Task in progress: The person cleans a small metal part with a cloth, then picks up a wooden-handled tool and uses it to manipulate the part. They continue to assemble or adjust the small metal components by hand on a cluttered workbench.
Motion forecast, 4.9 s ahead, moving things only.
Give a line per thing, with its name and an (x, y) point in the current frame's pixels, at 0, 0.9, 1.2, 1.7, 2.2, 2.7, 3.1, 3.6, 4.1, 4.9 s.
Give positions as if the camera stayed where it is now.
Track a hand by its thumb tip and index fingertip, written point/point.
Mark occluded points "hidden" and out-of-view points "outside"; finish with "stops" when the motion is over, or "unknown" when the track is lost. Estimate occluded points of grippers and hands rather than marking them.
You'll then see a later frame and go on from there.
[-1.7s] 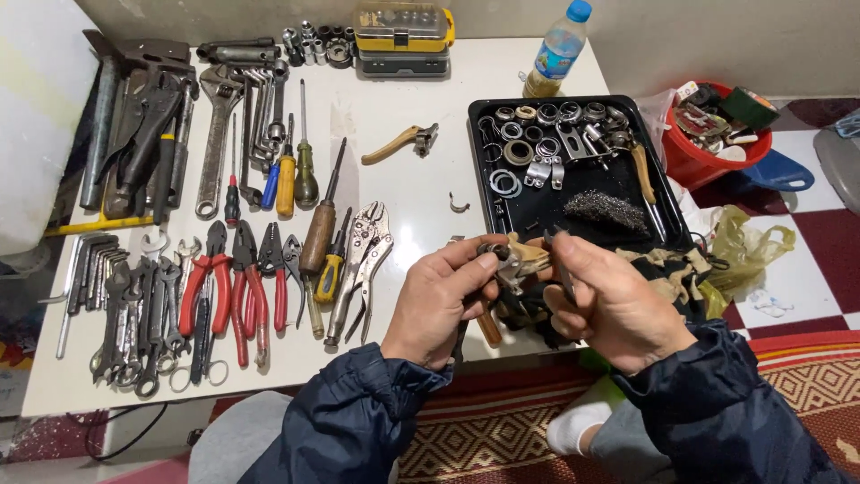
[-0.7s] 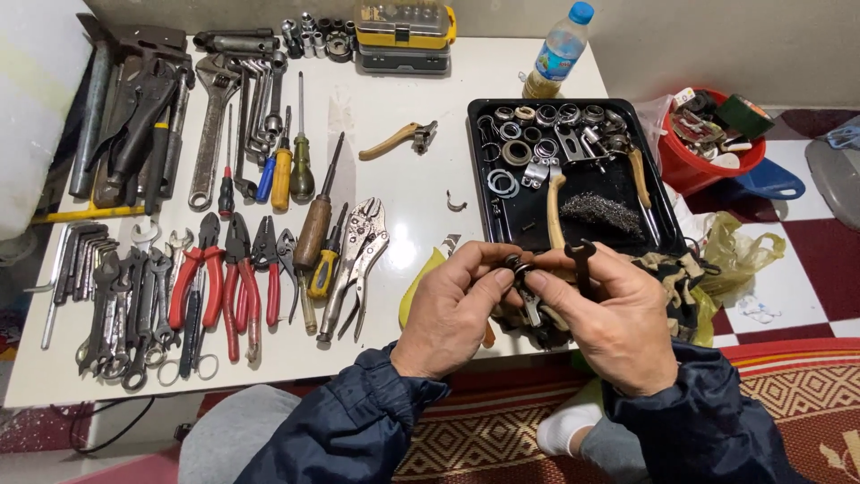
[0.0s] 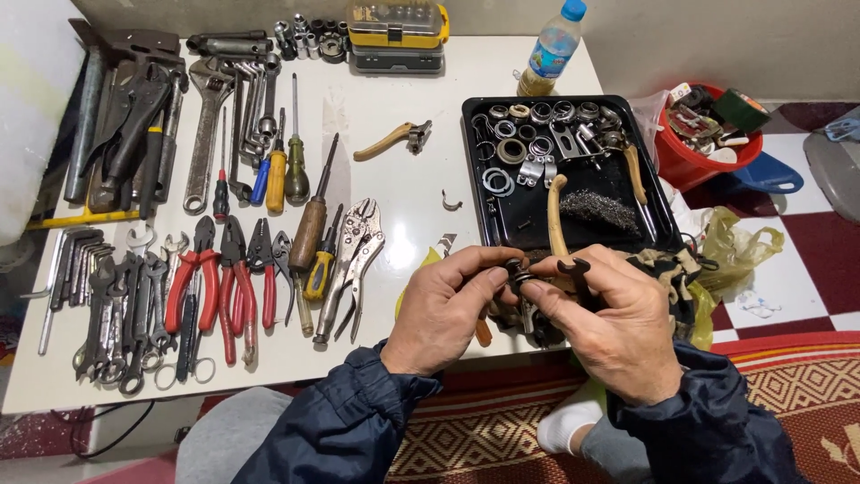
metal brake lever with tan handle: (555, 245) (562, 245) (561, 245) (560, 247) (552, 254) (546, 267) (541, 267) (544, 277) (548, 298) (547, 297)
small black open-end wrench: (582, 286) (581, 287) (577, 288) (584, 290) (588, 274) (566, 259) (556, 277) (557, 284) (556, 297) (562, 282)
left hand: (499, 273)/(517, 257) (500, 278)/(521, 261) (503, 282)/(524, 262) (506, 282)/(527, 267) (515, 300)/(526, 272) (505, 292)/(515, 269) (506, 295)/(516, 275) (511, 300)/(519, 284) (516, 312)/(528, 306) (511, 315)/(521, 301)
right hand: (531, 291)/(535, 272) (533, 296)/(539, 276) (534, 296)/(539, 276) (537, 297)/(540, 278) (543, 294)/(539, 285) (580, 277)/(568, 262) (566, 296)/(549, 273) (559, 297)/(543, 280) (569, 307)/(542, 297) (581, 292)/(555, 281)

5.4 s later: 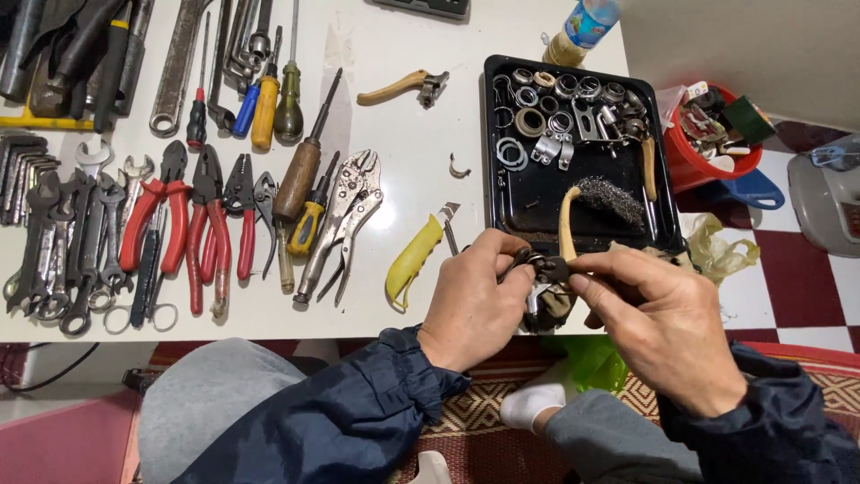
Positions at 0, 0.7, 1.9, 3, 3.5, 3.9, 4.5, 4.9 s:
metal brake lever with tan handle: (563, 254) (567, 250) (577, 246) (542, 246) (502, 252) (501, 260) (490, 252) (492, 252)
small black open-end wrench: (585, 278) (598, 277) (614, 274) (572, 276) (528, 286) (563, 258) (538, 258) (534, 253)
slim steel wrench: hidden hidden hidden hidden (474, 340) (469, 337) (460, 325) hidden
left hand: (522, 273)/(523, 255) (531, 277)/(531, 265) (543, 278)/(554, 257) (517, 265)/(523, 252) (486, 288)/(489, 275) (477, 283)/(479, 272) (467, 270)/(468, 259) (469, 272)/(470, 259)
right hand: (582, 292)/(571, 270) (567, 292)/(579, 245) (572, 286)/(579, 265) (568, 264)/(553, 255) (527, 275)/(513, 271) (561, 275)/(567, 264) (545, 286)/(533, 278) (526, 289)/(511, 285)

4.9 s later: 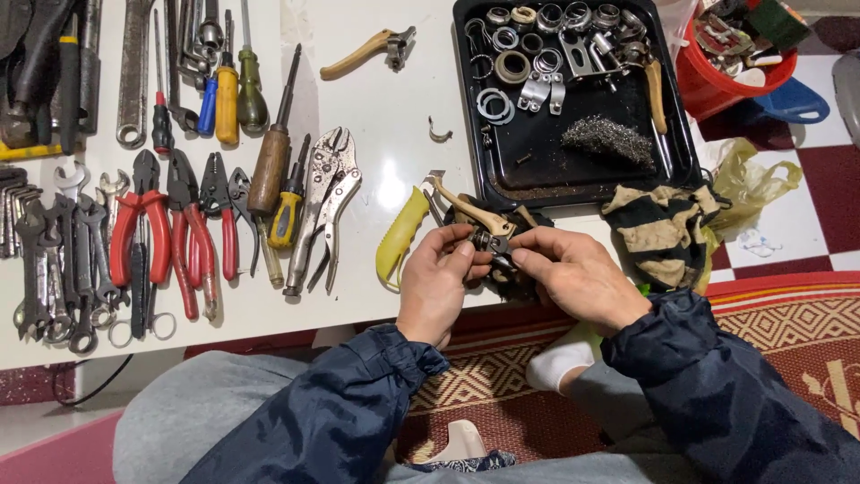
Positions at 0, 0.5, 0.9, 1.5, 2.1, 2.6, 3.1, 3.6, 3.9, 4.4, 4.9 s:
left hand: (463, 246)/(465, 232) (465, 250)/(469, 235) (468, 251)/(471, 236) (470, 252)/(472, 238) (469, 252)/(472, 237) (469, 254)/(472, 239) (469, 254)/(471, 240) (469, 254)/(468, 243) (472, 255)/(464, 238) stops

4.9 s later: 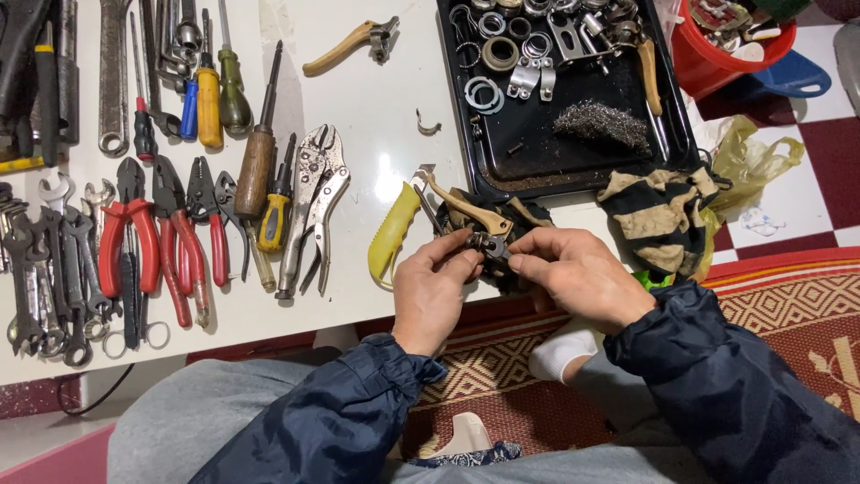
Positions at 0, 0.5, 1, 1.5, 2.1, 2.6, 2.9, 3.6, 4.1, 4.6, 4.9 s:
left hand: (471, 255)/(464, 232) (472, 255)/(465, 232) (473, 255)/(467, 231) (475, 257)/(468, 230) (475, 257)/(468, 233) (477, 256)/(469, 236) (478, 256)/(470, 235) (486, 261)/(477, 241) (486, 257)/(478, 238) (488, 262)/(481, 243) (487, 262)/(481, 247)
right hand: (517, 264)/(508, 266) (519, 263)/(511, 266) (521, 262)/(515, 268) (518, 262)/(512, 266) (525, 262)/(514, 258) (530, 248)/(520, 255) (526, 253)/(521, 261) (526, 265)/(525, 263) (526, 255)/(531, 263) (514, 265)/(512, 272) (516, 270)/(523, 263)

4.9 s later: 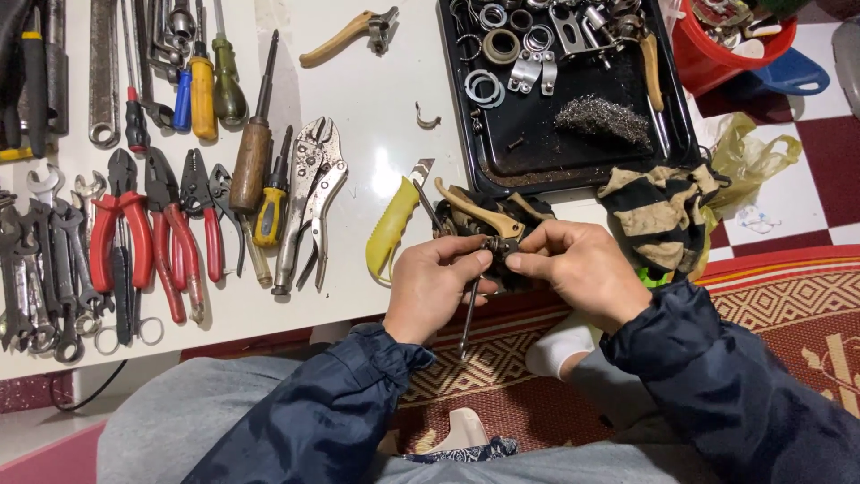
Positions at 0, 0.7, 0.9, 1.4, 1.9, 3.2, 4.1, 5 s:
right hand: (515, 267)/(522, 259) (521, 238)/(516, 250) (524, 254)/(524, 249) (521, 261)/(514, 247) (520, 261)/(511, 247) (521, 258)/(510, 243) (523, 262)/(512, 245) (522, 267)/(517, 256)

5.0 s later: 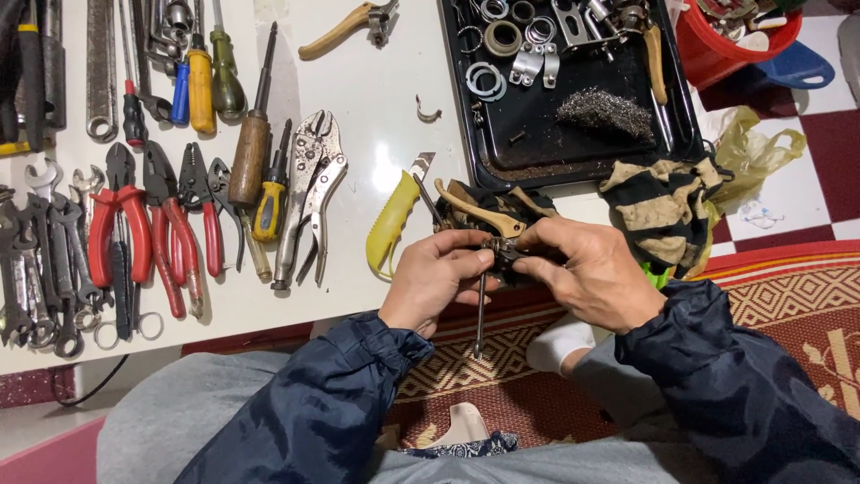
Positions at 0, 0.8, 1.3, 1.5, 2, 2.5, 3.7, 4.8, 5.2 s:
left hand: (487, 251)/(482, 238) (493, 254)/(486, 239) (493, 254)/(486, 240) (489, 252)/(483, 240) (489, 252)/(484, 240) (489, 251)/(482, 239) (487, 261)/(485, 245) (493, 264)/(490, 242) (494, 268)/(490, 245)
right hand: (524, 262)/(520, 251) (528, 243)/(521, 249) (526, 260)/(521, 237) (528, 249)/(515, 252) (516, 246)/(511, 239) (521, 255)/(516, 246) (515, 262)/(512, 265) (514, 252)/(520, 256) (514, 265)/(513, 256)

